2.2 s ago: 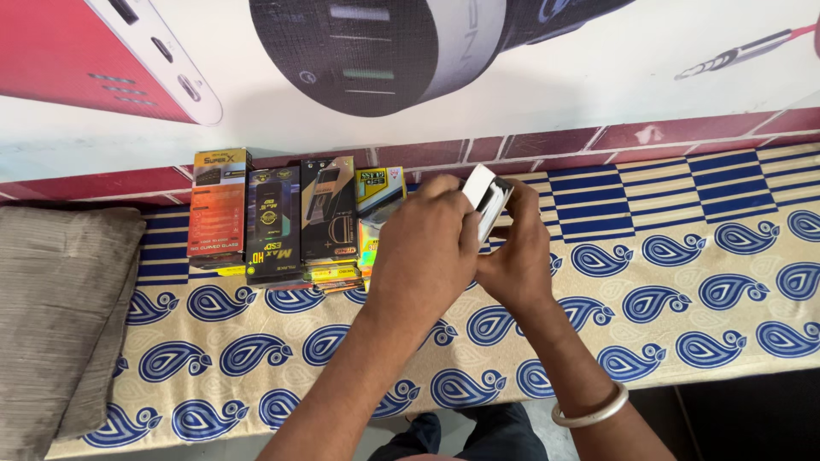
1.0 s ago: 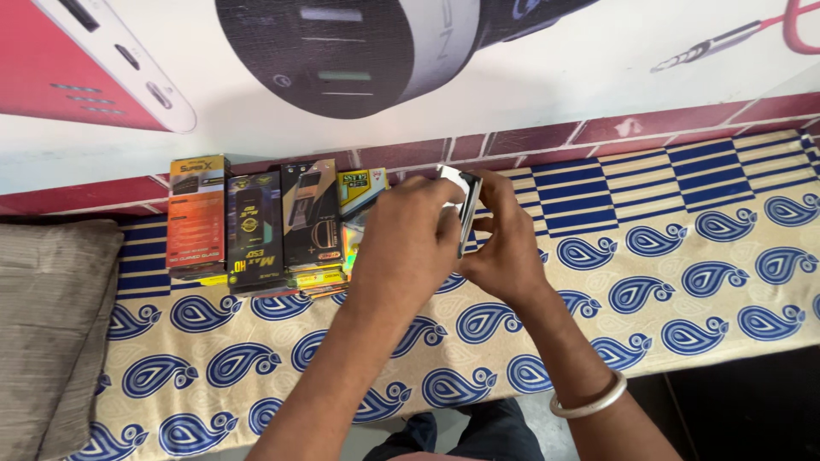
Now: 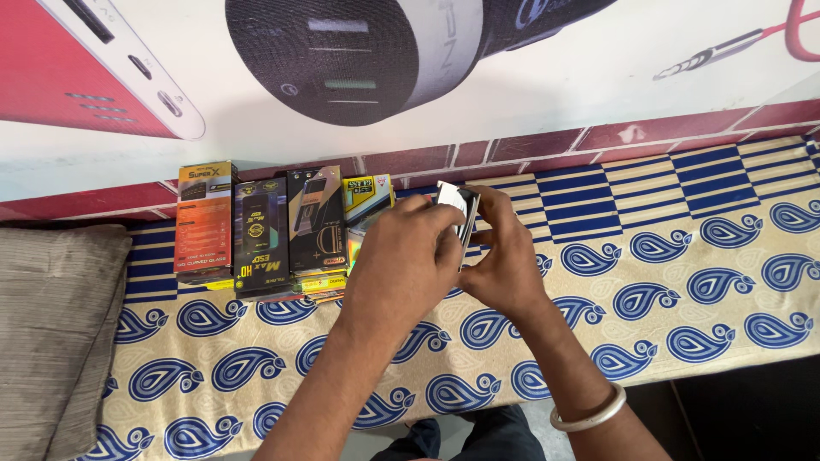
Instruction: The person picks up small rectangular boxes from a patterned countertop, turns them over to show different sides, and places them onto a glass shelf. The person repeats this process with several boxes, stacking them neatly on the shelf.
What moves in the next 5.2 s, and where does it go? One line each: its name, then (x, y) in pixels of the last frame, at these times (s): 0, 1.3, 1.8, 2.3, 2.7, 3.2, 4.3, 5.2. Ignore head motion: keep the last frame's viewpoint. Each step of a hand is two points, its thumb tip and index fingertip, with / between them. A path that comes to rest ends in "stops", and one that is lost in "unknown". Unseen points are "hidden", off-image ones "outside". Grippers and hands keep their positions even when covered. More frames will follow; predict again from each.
black and gold Super X screen protector box: (459, 223) (457, 226) (454, 226) (456, 223) (451, 224) (457, 226) (441, 234) (442, 231)
left hand: (449, 239)/(454, 223) (465, 250)/(454, 232) (453, 247)/(447, 234) (455, 238)/(460, 225) (455, 244)/(452, 233) (446, 235)/(443, 226) (428, 226)/(428, 216) (424, 248)/(424, 233)
right hand: (433, 265)/(464, 188) (440, 265)/(465, 192) (434, 265)/(459, 194) (434, 252)/(463, 189) (434, 259)/(460, 193) (426, 265)/(466, 189) (454, 238)/(462, 205) (468, 237)/(459, 224)

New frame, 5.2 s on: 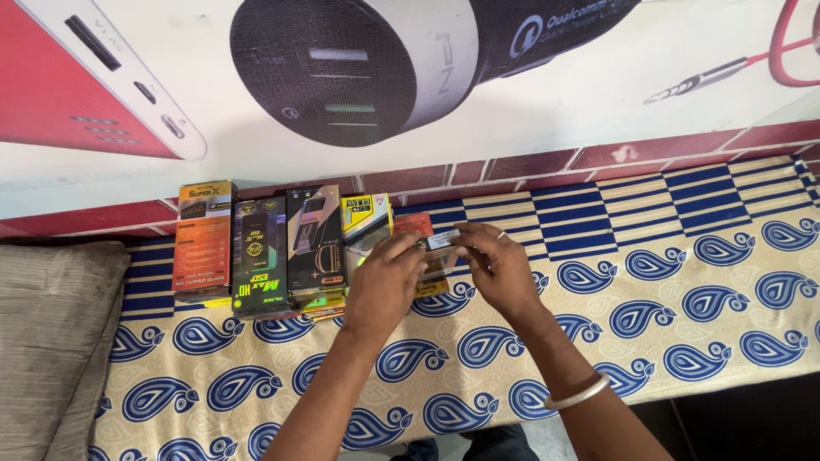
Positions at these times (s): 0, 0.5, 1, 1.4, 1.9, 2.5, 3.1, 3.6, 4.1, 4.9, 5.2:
black and gold Super X screen protector box: (439, 248) (437, 254) (437, 253) (469, 182) (470, 169) (472, 155) (495, 152) (494, 158) stops
left hand: (422, 266)/(422, 250) (420, 264)/(416, 248) (418, 259)/(422, 237) (448, 204)/(432, 150) (443, 180)/(433, 137) (445, 151)/(439, 124) (461, 178)/(450, 112) (456, 184)/(447, 131) (463, 178)/(448, 134) (473, 183)/(458, 140) (470, 176)/(461, 145)
right hand: (465, 254)/(456, 242) (460, 258)/(465, 225) (453, 256)/(460, 222) (482, 185)/(491, 150) (486, 182)/(510, 139) (492, 168)/(521, 117) (522, 159)/(553, 124) (513, 170)/(544, 128) (511, 177)/(542, 131) (521, 179)/(552, 137) (518, 182)/(553, 127)

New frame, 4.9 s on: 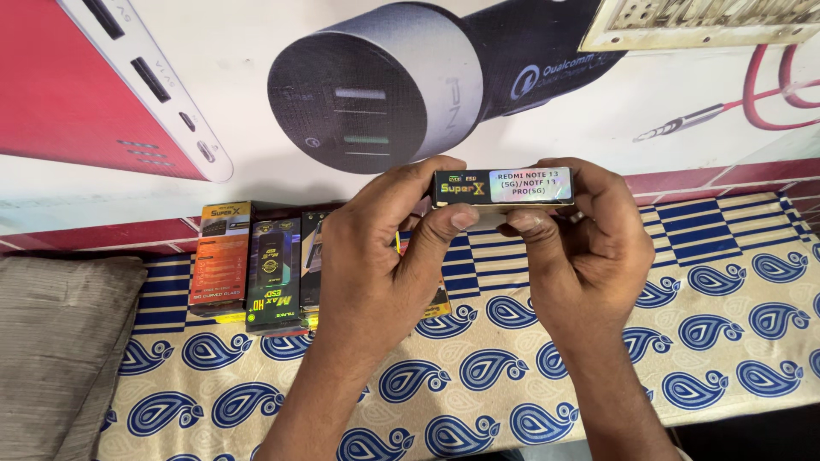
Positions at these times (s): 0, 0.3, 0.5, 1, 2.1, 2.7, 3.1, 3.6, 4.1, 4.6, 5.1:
black and gold Super X screen protector box: (502, 192) (498, 189) (496, 194) (489, 195) (505, 192) (507, 192) (511, 191) (508, 192) (448, 178) (480, 187) (487, 195)
left hand: (477, 205)/(464, 168) (475, 198)/(466, 173) (473, 194)/(463, 175) (464, 191)/(458, 169) (475, 207)/(465, 161) (477, 218)/(465, 159) (479, 213)/(468, 160) (476, 211)/(465, 166) (351, 194)/(360, 163) (383, 203)/(367, 162) (449, 214)/(458, 170)
right hand: (519, 204)/(546, 168) (517, 207)/(547, 159) (515, 207)/(543, 160) (507, 207)/(533, 163) (521, 198)/(550, 175) (525, 200)/(555, 175) (530, 202)/(562, 167) (522, 203)/(554, 169) (532, 211)/(547, 177) (559, 206)/(580, 173) (540, 203)/(560, 163)

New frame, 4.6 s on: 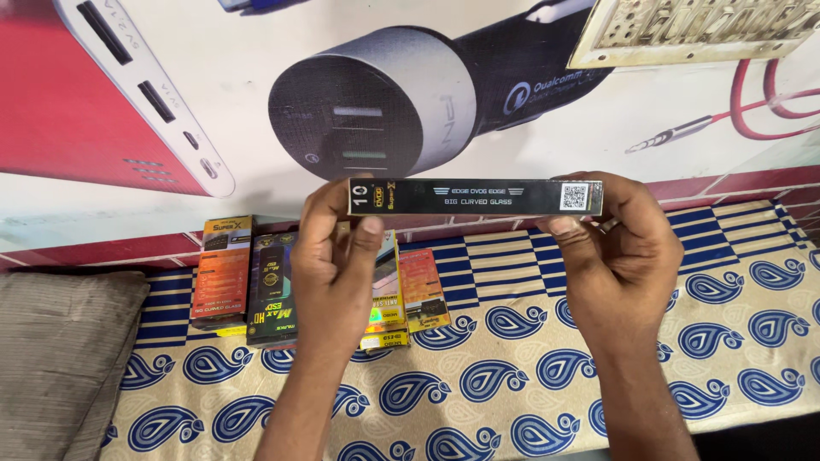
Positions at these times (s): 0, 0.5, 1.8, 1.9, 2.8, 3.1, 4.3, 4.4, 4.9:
black and gold Super X screen protector box: (474, 200) (480, 207) (491, 220) (493, 220) (488, 213) (487, 212) (481, 169) (474, 171) (485, 192)
left hand: (379, 216)/(364, 177) (444, 227)/(452, 183) (484, 250)/(487, 197) (478, 243)/(492, 192) (458, 237)/(477, 198) (458, 236)/(477, 198) (383, 194)/(374, 162) (387, 193)/(378, 160) (427, 214)/(412, 165)
right hand: (552, 217)/(570, 185) (532, 215)/(549, 176) (526, 223)/(534, 192) (524, 221)/(533, 193) (510, 237)/(513, 179) (509, 238)/(512, 179) (551, 190)/(581, 150) (553, 194)/(581, 152) (554, 215)/(565, 173)

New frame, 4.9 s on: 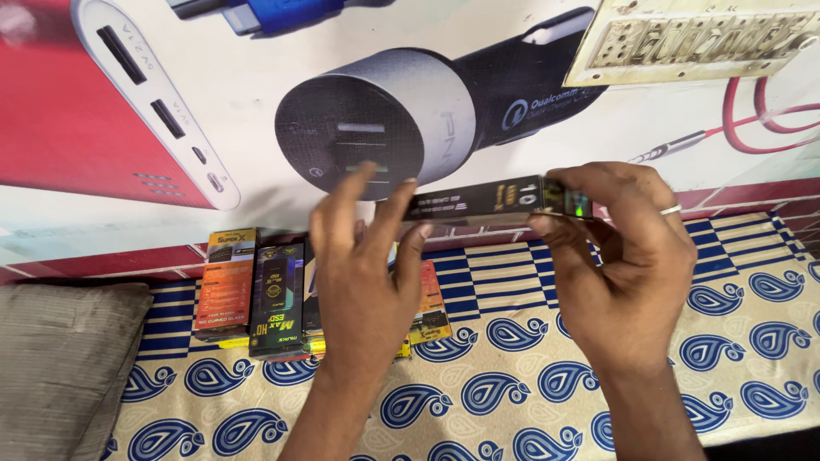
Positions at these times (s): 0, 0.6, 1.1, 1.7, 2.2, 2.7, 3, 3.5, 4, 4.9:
black and gold Super X screen protector box: (484, 205) (512, 198) (513, 208) (512, 211) (512, 213) (503, 215) (508, 213) (554, 222) (814, 243) outside
left hand: (428, 227)/(414, 179) (453, 226)/(442, 193) (464, 225)/(464, 187) (458, 228)/(462, 192) (481, 239)/(474, 210) (471, 239)/(483, 194) (456, 237)/(475, 187) (499, 236)/(524, 185) (816, 253)/(767, 176) outside
right hand: (552, 228)/(561, 187) (529, 210)/(564, 145) (539, 219)/(561, 177) (535, 223)/(557, 179) (540, 224)/(555, 182) (544, 238)/(546, 188) (527, 231)/(549, 182) (547, 255)/(584, 184) (817, 266)/(819, 218) outside

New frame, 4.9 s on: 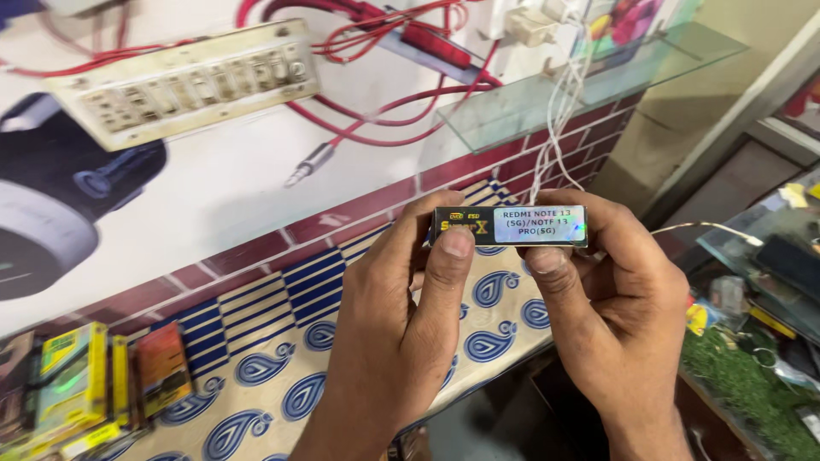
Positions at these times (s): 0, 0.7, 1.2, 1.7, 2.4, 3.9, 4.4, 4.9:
black and gold Super X screen protector box: (510, 227) (647, 27) outside outside outside outside outside outside
left hand: (465, 228)/(470, 209) outside/(587, 10) outside outside outside outside outside outside
right hand: (532, 246)/(546, 195) (716, 24)/(686, 34) outside outside outside outside outside outside

